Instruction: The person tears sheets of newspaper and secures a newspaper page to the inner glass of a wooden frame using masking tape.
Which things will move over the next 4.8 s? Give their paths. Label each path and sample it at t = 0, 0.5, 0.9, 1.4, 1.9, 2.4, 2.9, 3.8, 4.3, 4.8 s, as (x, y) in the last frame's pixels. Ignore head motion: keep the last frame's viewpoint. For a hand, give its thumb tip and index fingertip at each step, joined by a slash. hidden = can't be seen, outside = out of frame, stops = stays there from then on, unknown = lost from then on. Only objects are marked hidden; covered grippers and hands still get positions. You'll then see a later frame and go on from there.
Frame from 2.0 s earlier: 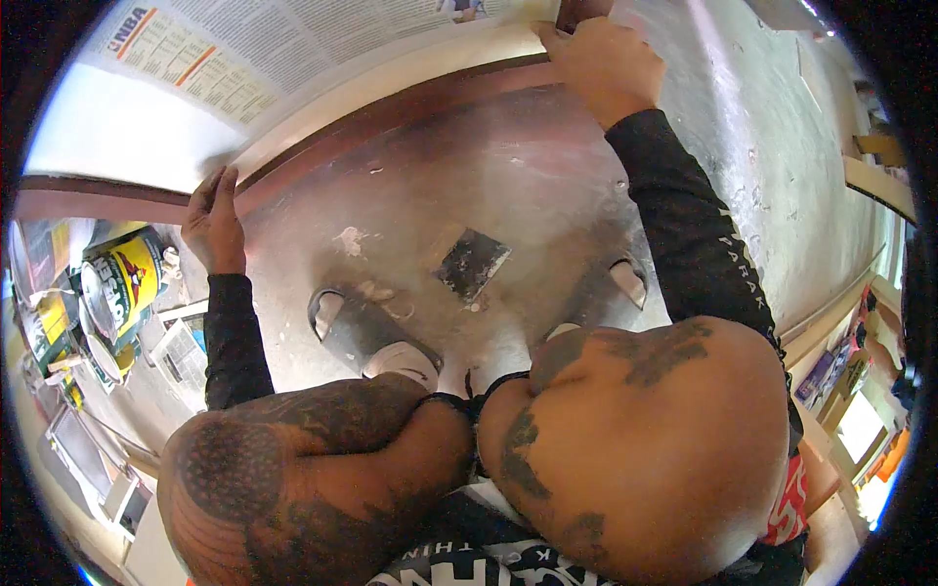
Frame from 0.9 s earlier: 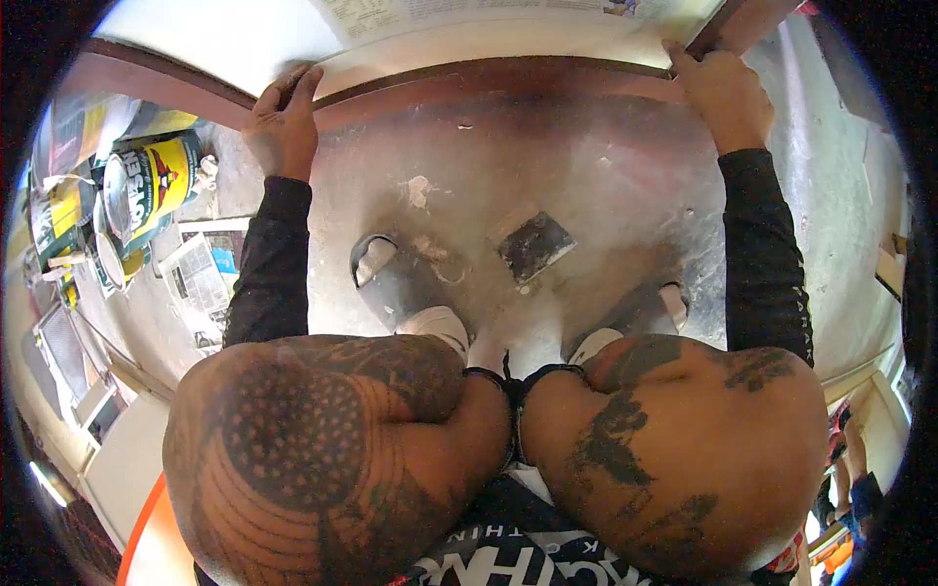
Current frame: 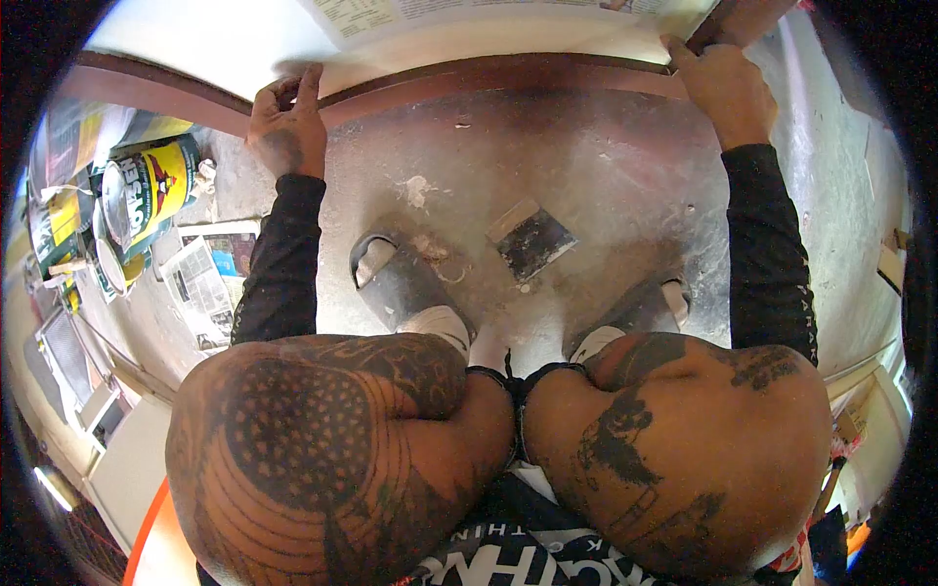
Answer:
dark metal scraper blade: (535, 245) (535, 245) (535, 245) (535, 245) (535, 245) (535, 245) (535, 245) (564, 223) (648, 52) (680, 39)
left hand: (317, 69)/(297, 83) (431, 99)/(432, 82) (609, 115)/(647, 75) (432, 127)/(434, 51) (413, 154)/(414, 72) (628, 113)/(663, 48) (545, 129)/(579, 65) (551, 223)/(555, 207) (642, 62)/(633, 46) (678, 53)/(659, 32)
right hand: (666, 39)/(705, 65) (671, 42)/(704, 61) (668, 42)/(702, 63) (668, 42)/(704, 65) (676, 46)/(708, 71) (687, 47)/(707, 70) (692, 48)/(701, 67) (692, 53)/(709, 69) (687, 75)/(703, 86) (693, 85)/(706, 89)

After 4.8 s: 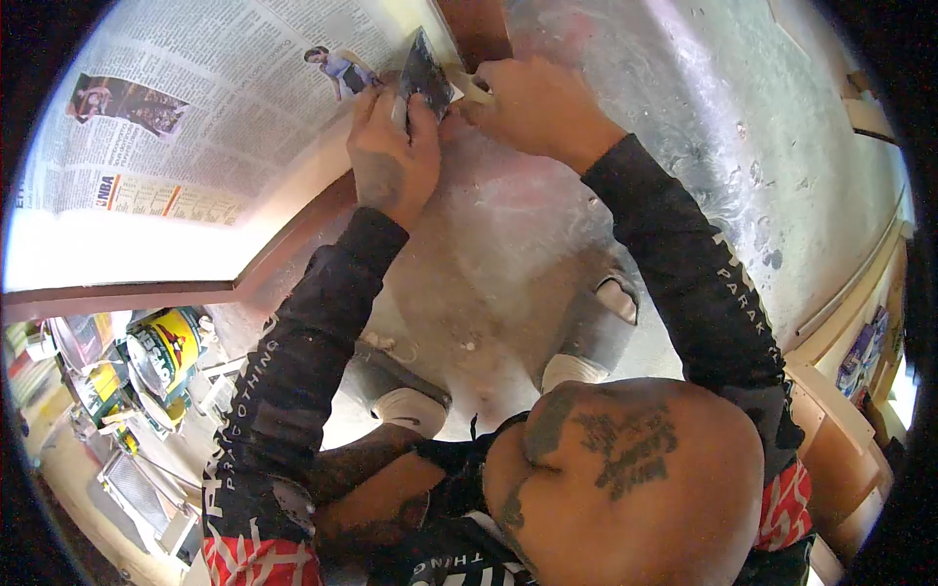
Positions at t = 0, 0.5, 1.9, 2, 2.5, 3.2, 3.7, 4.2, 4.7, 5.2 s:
dark metal scraper blade: (424, 79) (423, 68) (433, 89) (444, 148) (476, 328) (108, 343) (71, 440) (84, 517) (118, 569) (105, 539)
masking tape roll: (475, 89) (484, 96) (542, 167) (570, 189) (605, 142) outside (23, 285) hidden hidden hidden
left hand: (422, 98)/(405, 89) (424, 93)/(408, 88) (432, 111)/(416, 102) (425, 175)/(415, 159) (458, 315)/(455, 302) unknown
right hand: (468, 108)/(497, 93) (481, 155)/(472, 141) (545, 215)/(551, 202) (569, 225)/(573, 206) (592, 203)/(598, 167) (468, 168)/(452, 56) (136, 342)/(67, 139) unknown

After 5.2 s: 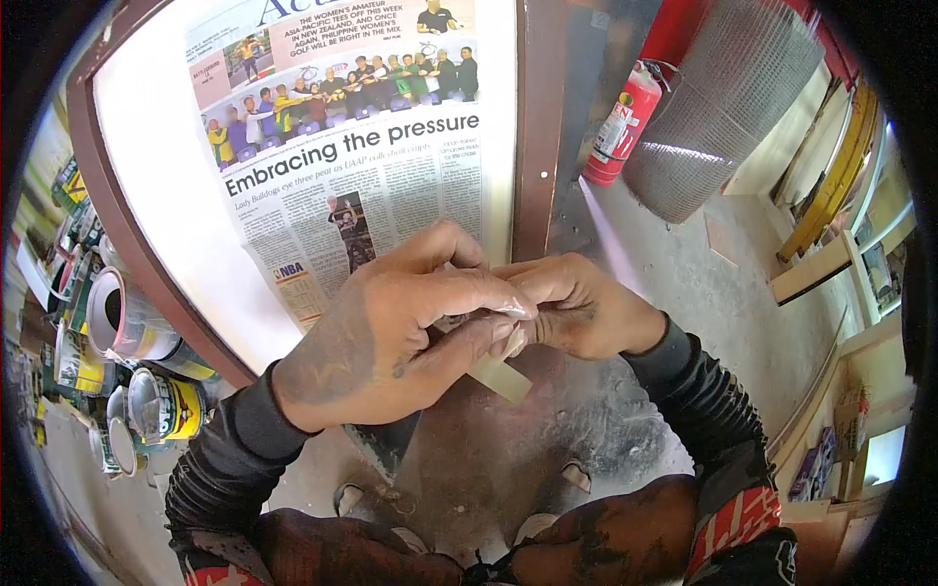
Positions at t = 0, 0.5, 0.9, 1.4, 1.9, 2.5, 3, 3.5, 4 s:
dark metal scraper blade: (385, 444) (405, 434) (405, 419) (411, 422) (424, 417) (437, 406) (453, 408) (456, 414) (434, 397)
masking tape roll: (498, 375) (498, 364) (506, 340) (514, 347) (508, 341) (523, 333) (536, 331) (532, 356) (530, 328)
left hand: (490, 327)/(514, 302) (497, 323)/(495, 307) (492, 308)/(488, 288) (499, 309)/(492, 294) (485, 301)/(480, 281) (483, 297)/(475, 279) (501, 305)/(494, 283) (498, 314)/(495, 290) (479, 298)/(475, 273)
right hand: (508, 344)/(489, 335) (513, 322)/(493, 296) (532, 308)/(518, 289) (527, 319)/(528, 297) (522, 304)/(528, 284) (532, 297)/(541, 269) (537, 314)/(540, 291) (531, 313)/(550, 296) (526, 297)/(540, 270)

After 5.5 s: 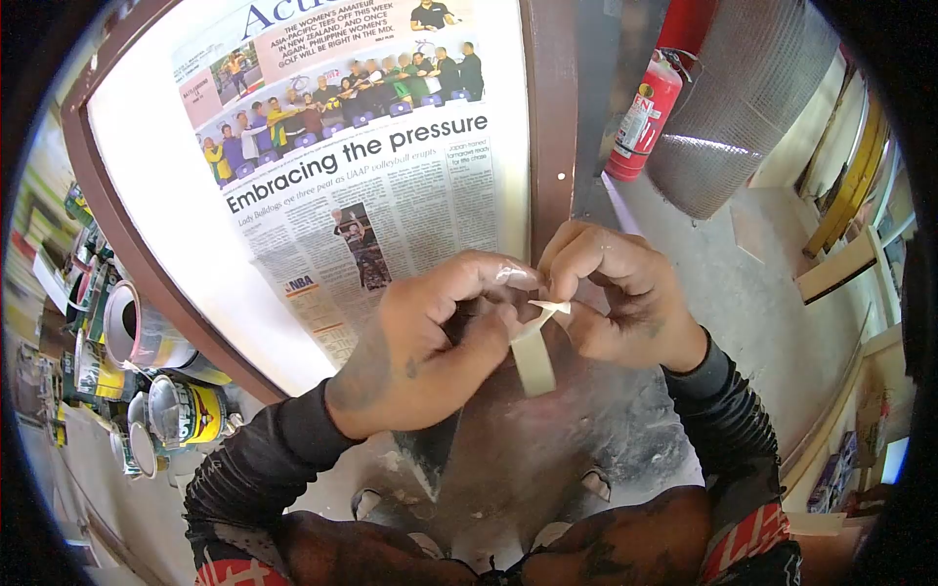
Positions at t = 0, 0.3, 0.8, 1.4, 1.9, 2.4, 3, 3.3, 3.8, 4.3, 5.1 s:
dark metal scraper blade: (428, 454) (430, 442) (435, 429) (418, 425) (403, 437) (410, 444) (417, 427) (422, 423) (385, 443) (391, 431) (169, 212)
masking tape roll: (532, 359) (527, 357) (535, 362) (528, 376) (534, 351) (514, 383) (513, 355) (520, 344) (509, 359) (457, 353) (636, 8)
left hand: (506, 325)/(517, 285) (521, 327)/(520, 301) (521, 320)/(521, 297) (509, 333)/(509, 311) (509, 331)/(503, 316) (513, 353)/(493, 329) (494, 306)/(497, 282) (494, 289)/(497, 275) (477, 317)/(476, 274) (455, 291)/(446, 277) (78, 164)/(98, 161)
right hand: (563, 317)/(567, 301) (560, 311)/(559, 298) (553, 316)/(557, 298) (564, 328)/(569, 314) (551, 333)/(575, 308) (551, 346)/(570, 320) (527, 310)/(542, 293) (521, 297)/(522, 285) (514, 304)/(514, 291) (428, 385)/(444, 282) (626, 12)/(638, 1)

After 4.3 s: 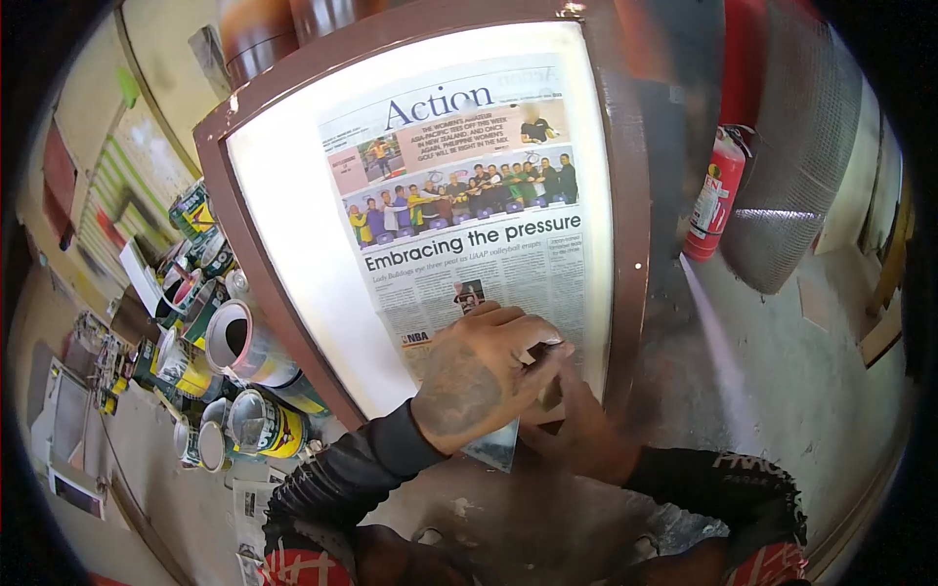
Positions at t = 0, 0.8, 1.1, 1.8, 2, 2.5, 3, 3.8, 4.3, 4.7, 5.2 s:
dark metal scraper blade: (494, 445) (331, 260) (296, 213) (309, 208) (312, 205) (324, 203) (332, 197) (360, 240) (276, 227) (294, 208) (445, 155)
masking tape roll: (548, 398) (681, 132) (636, 42) hidden hidden hidden hidden hidden hidden hidden hidden
left hand: (553, 351)/(548, 341) (240, 196)/(253, 198) (270, 120)/(273, 128) (293, 120)/(300, 128) (298, 122)/(305, 131) (302, 123)/(303, 131) (306, 118)/(299, 129) (355, 138)/(350, 101) (337, 160)/(344, 112) (365, 147)/(372, 93) (533, 116)/(544, 53)
right hand: (520, 424)/(542, 347) (673, 140)/(683, 122) (614, 45)/(639, 40) (575, 46)/(594, 34) (558, 44)/(581, 29) (560, 46)/(578, 26) (560, 45)/(581, 24) (563, 44)/(582, 25) (563, 48)/(584, 29) (568, 45)/(576, 23) (567, 44)/(575, 26)

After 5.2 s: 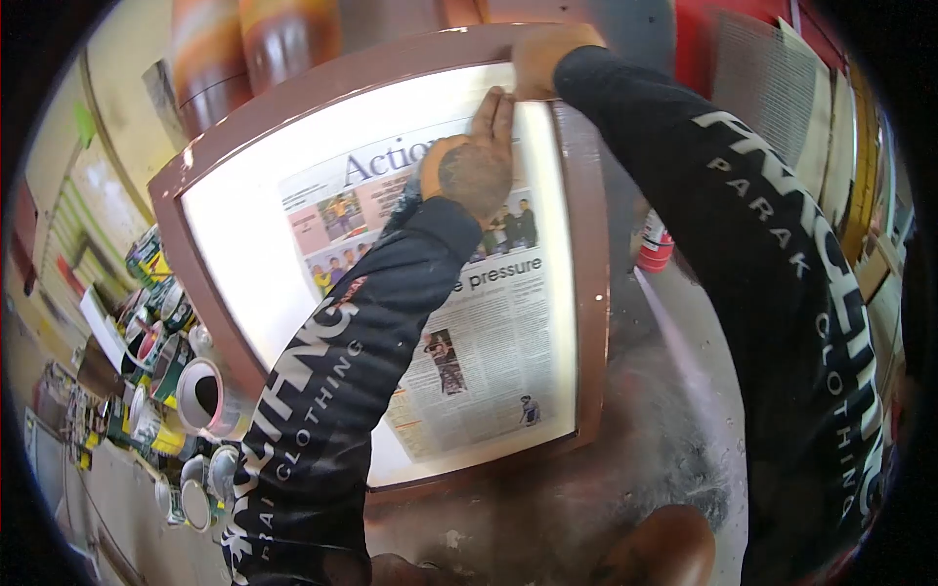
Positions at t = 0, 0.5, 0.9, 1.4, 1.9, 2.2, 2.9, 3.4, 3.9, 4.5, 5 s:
dark metal scraper blade: (406, 209) (308, 303) (291, 314) (438, 478) (499, 535) (515, 519) (482, 131) (511, 120) (516, 113) (528, 110) (538, 210)
masking tape roll: hidden hidden hidden (538, 88) (552, 87) (561, 87) (586, 87) (591, 83) (596, 76) (604, 68) (645, 388)
left hand: (492, 165)/(503, 98) (305, 221)/(298, 158) (271, 234)/(265, 175) (451, 406)/(459, 436) (496, 496)/(489, 496) (513, 477)/(507, 487) (473, 112)/(465, 101) (502, 95)/(486, 86) (514, 92)/(486, 98) (525, 93)/(502, 102) (543, 158)/(519, 158)
right hand: (526, 87)/(532, 66) (518, 83)/(537, 63) (531, 77)/(540, 65) (531, 80)/(542, 68) (524, 102)/(536, 71) (525, 101)/(518, 66) (579, 116)/(594, 108) (590, 95)/(595, 106) (611, 97)/(605, 86) (627, 120)/(626, 104) (658, 413)/(640, 403)

